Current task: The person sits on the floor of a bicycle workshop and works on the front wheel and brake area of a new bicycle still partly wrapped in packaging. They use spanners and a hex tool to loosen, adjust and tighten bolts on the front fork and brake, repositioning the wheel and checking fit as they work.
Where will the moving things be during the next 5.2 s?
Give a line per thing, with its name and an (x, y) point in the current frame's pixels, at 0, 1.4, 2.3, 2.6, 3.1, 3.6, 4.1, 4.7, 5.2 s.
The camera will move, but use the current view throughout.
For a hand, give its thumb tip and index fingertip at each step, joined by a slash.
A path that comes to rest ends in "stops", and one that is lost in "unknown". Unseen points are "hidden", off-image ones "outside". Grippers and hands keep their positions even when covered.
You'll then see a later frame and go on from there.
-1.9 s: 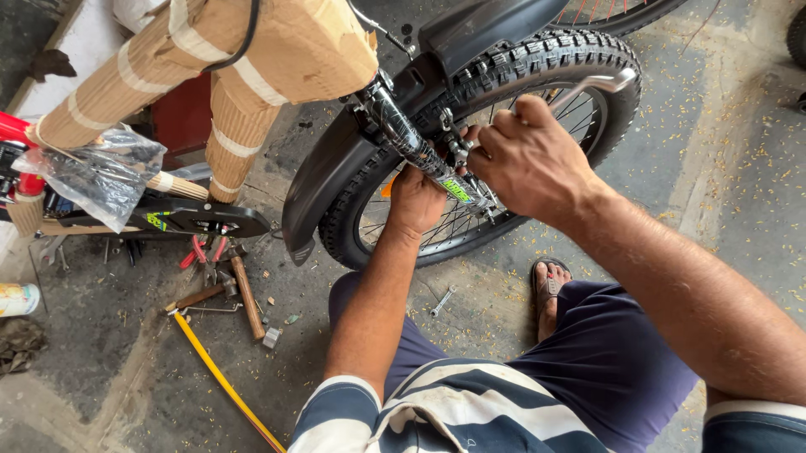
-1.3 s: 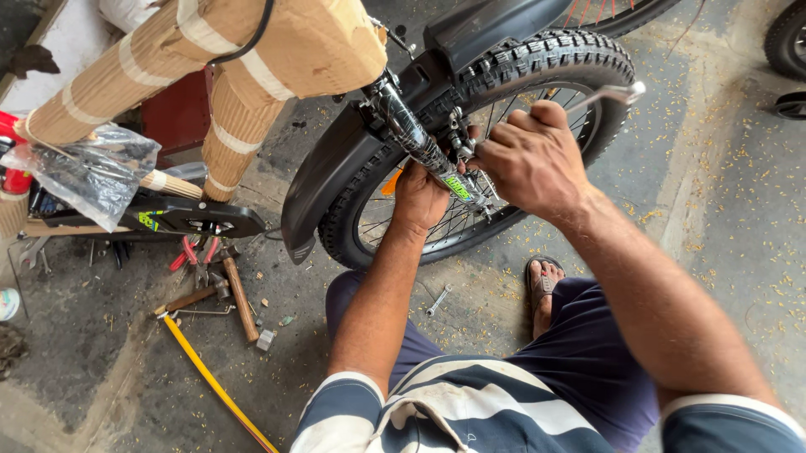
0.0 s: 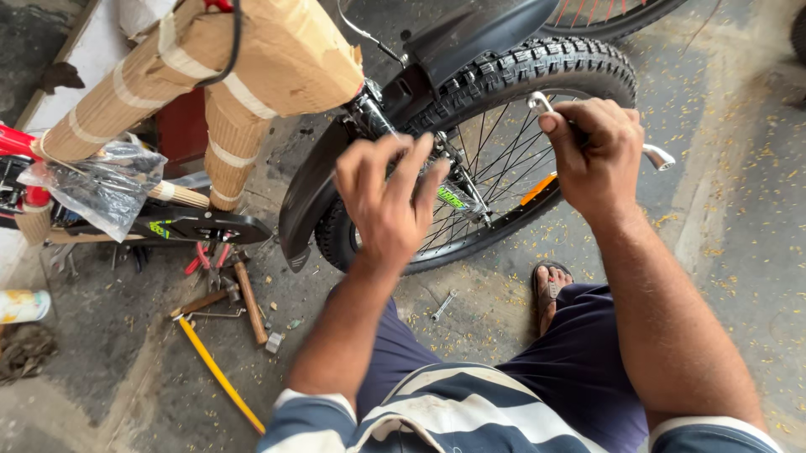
silver offset ring spanner: (600, 131) (537, 103) (548, 105) (551, 103) (546, 97) (545, 103) (542, 101) (552, 103) (549, 95)
left hand: (444, 172)/(426, 148) (417, 151)/(441, 141) (421, 152)/(440, 143) (423, 149)/(453, 138) (423, 146)/(440, 138) (423, 145)/(451, 134) (427, 145)/(449, 137) stops
right hand: (539, 117)/(552, 123) (473, 172)/(470, 167) (469, 173)/(472, 156) (472, 175)/(480, 160) (485, 168)/(476, 165) (481, 158)/(473, 164) (484, 168)/(485, 170) (483, 170)/(488, 165) (491, 167)/(488, 164)

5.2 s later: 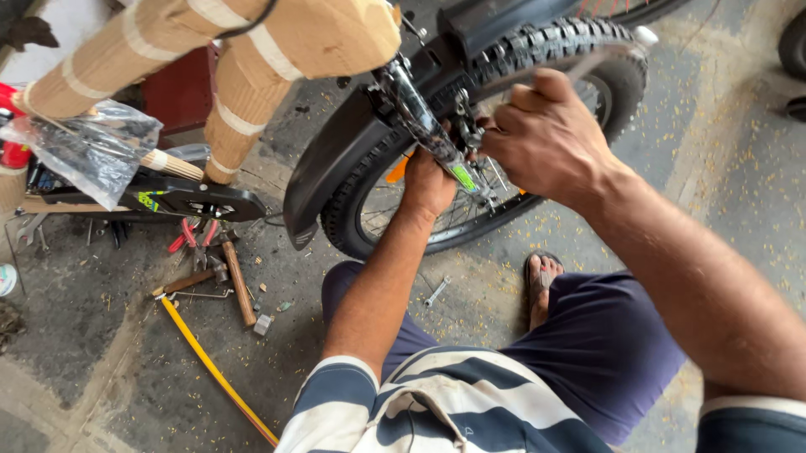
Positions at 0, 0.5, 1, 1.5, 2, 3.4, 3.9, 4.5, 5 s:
silver offset ring spanner: (569, 79) (519, 96) (571, 94) (584, 146) (567, 175) (434, 193) (432, 194) (426, 192) (452, 210)
left hand: (439, 123)/(459, 118) (440, 123)/(448, 112) (433, 140)/(449, 130) (463, 114)/(468, 93) (465, 121)/(469, 96) (483, 142)/(484, 127) (484, 141)/(482, 125) (490, 137)/(482, 123) (486, 144)/(488, 115)
right hand: (504, 150)/(502, 147) (487, 152)/(499, 144) (493, 172)/(505, 166) (585, 135)/(577, 121) (564, 163)/(557, 150) (465, 177)/(427, 188) (465, 175)/(421, 195) (463, 176)/(424, 194) (469, 196)/(446, 207)

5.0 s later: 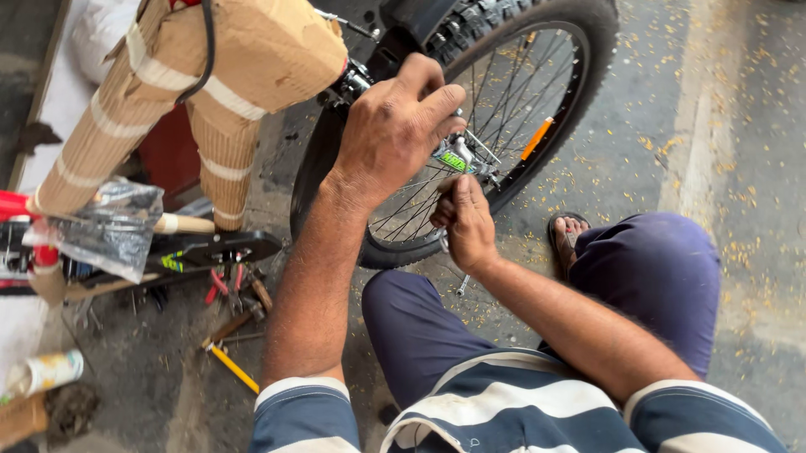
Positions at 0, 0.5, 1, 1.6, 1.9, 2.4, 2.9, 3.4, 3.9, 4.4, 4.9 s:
silver offset ring spanner: (453, 195) (439, 211) (406, 201) (395, 199) (399, 197) (409, 202) (404, 221) (540, 64) (528, 98) outside (623, 82)
bicycle front wheel with knobby black tyre: (481, 128) (481, 128) (481, 128) (481, 128) (481, 128) (481, 128) (481, 128) (481, 128) (481, 128) (459, 132) (491, 155)
left hand: (462, 123)/(455, 93) (478, 130)/(464, 112) (453, 118)/(443, 111) (449, 119)/(437, 110) (451, 121)/(439, 113) (447, 120)/(436, 116) (417, 87)/(407, 79) (415, 89)/(390, 67) (415, 92)/(391, 70) (411, 118)/(388, 95) (391, 152)/(372, 128)
right hand: (466, 177)/(447, 194) (444, 183)/(433, 197) (420, 164)/(407, 185) (410, 161)/(393, 185) (432, 153)/(399, 182) (443, 153)/(414, 193) (388, 223)/(377, 236) (528, 72)/(513, 75) (525, 90)/(520, 88) outside (608, 74)/(606, 73)

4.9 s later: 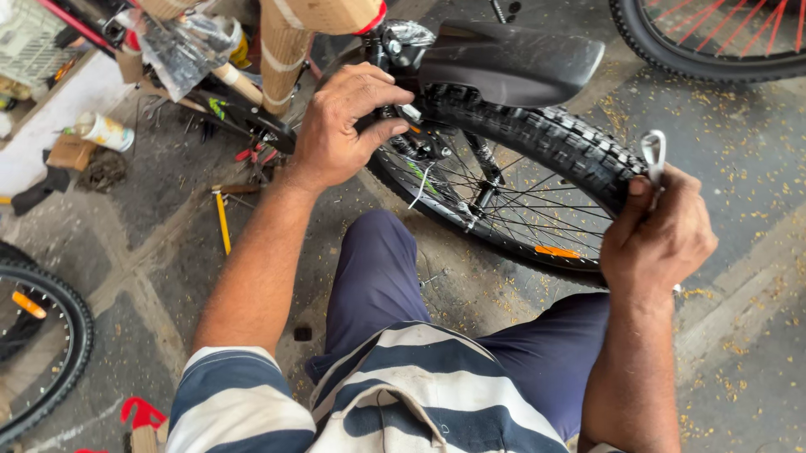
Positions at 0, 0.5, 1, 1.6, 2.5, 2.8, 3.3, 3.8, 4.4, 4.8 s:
silver offset ring spanner: (659, 201) (685, 159) (698, 94) (552, 175) (600, 144) (587, 154) (555, 159) (500, 162) (513, 154) (518, 148)
bicycle front wheel with knobby black tyre: (504, 189) (502, 173) (501, 149) (527, 154) stops
left hand: (411, 127)/(406, 96) (408, 112)/(395, 78) (418, 118)/(452, 114) (461, 127)/(504, 131) (491, 122)/(514, 125) (488, 123)/(512, 129) (477, 126)/(498, 127) (464, 125)/(499, 121) stops
right hand: (649, 186)/(651, 184) (673, 135)/(672, 136) (688, 74)/(691, 72) (495, 173)/(514, 171) (501, 171)/(535, 170) (499, 158)/(526, 155) (508, 159)/(497, 153) (484, 149)/(500, 148) (478, 144)/(506, 152) (480, 145)/(508, 153)

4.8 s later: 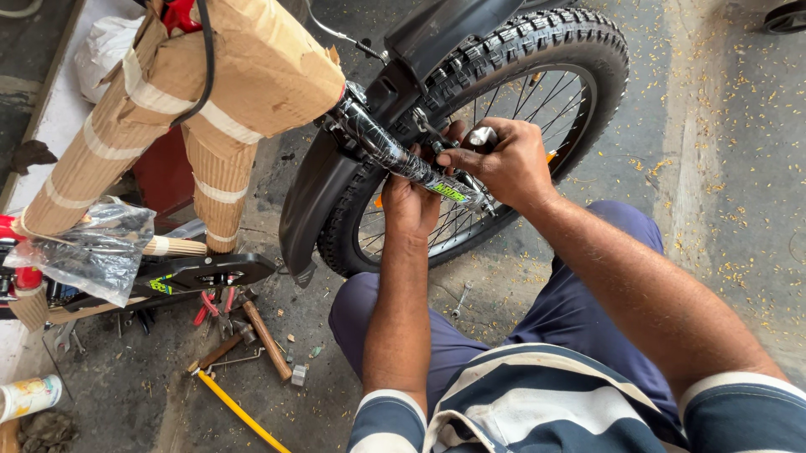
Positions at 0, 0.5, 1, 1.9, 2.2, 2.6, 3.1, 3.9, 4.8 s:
silver offset ring spanner: (474, 142) (551, 111) (542, 109) (536, 122) (532, 132) (530, 129) (544, 126) (531, 140) (537, 143)
right hand: (442, 159)/(467, 152) (476, 174)/(483, 166) (467, 171)/(474, 154) (462, 174)/(474, 158) (461, 170)/(476, 159) (490, 172)/(462, 164) (489, 167)/(467, 149) (498, 162)/(461, 143) (503, 166)/(466, 145)

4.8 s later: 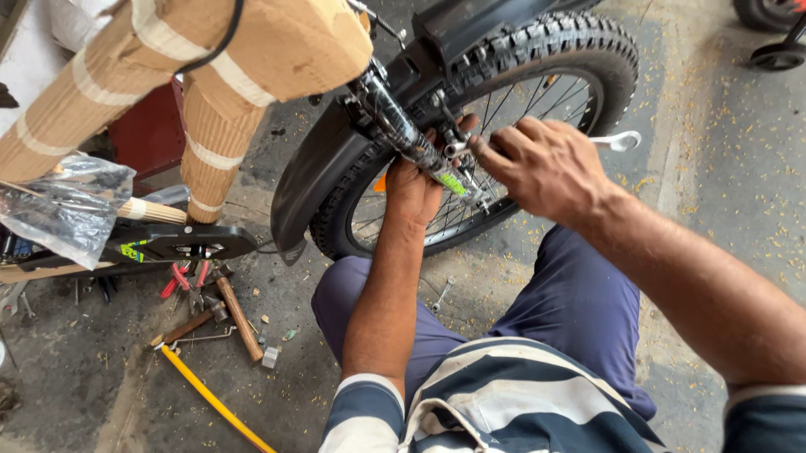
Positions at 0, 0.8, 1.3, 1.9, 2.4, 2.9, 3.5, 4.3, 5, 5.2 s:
silver offset ring spanner: (544, 145) (560, 110) (557, 111) (504, 90) (554, 80) (545, 79) (545, 163) (563, 132) (534, 86) (543, 80)
left hand: (424, 131)/(453, 115) (424, 131)/(450, 117) (426, 132)/(449, 120) (426, 137)/(436, 132) (425, 132)/(440, 122) (433, 137)/(434, 129) (424, 157)/(419, 138) (383, 149)/(371, 139) (411, 138)/(434, 128) (417, 132)/(438, 124)
right hand: (507, 164)/(474, 139) (511, 153)/(490, 148) (480, 166)/(486, 154) (480, 147)/(491, 139) (483, 158)/(500, 138) (481, 143)/(507, 138) (495, 177)/(511, 169) (492, 165)/(511, 154) (474, 149)/(478, 136) (465, 150)/(486, 130)

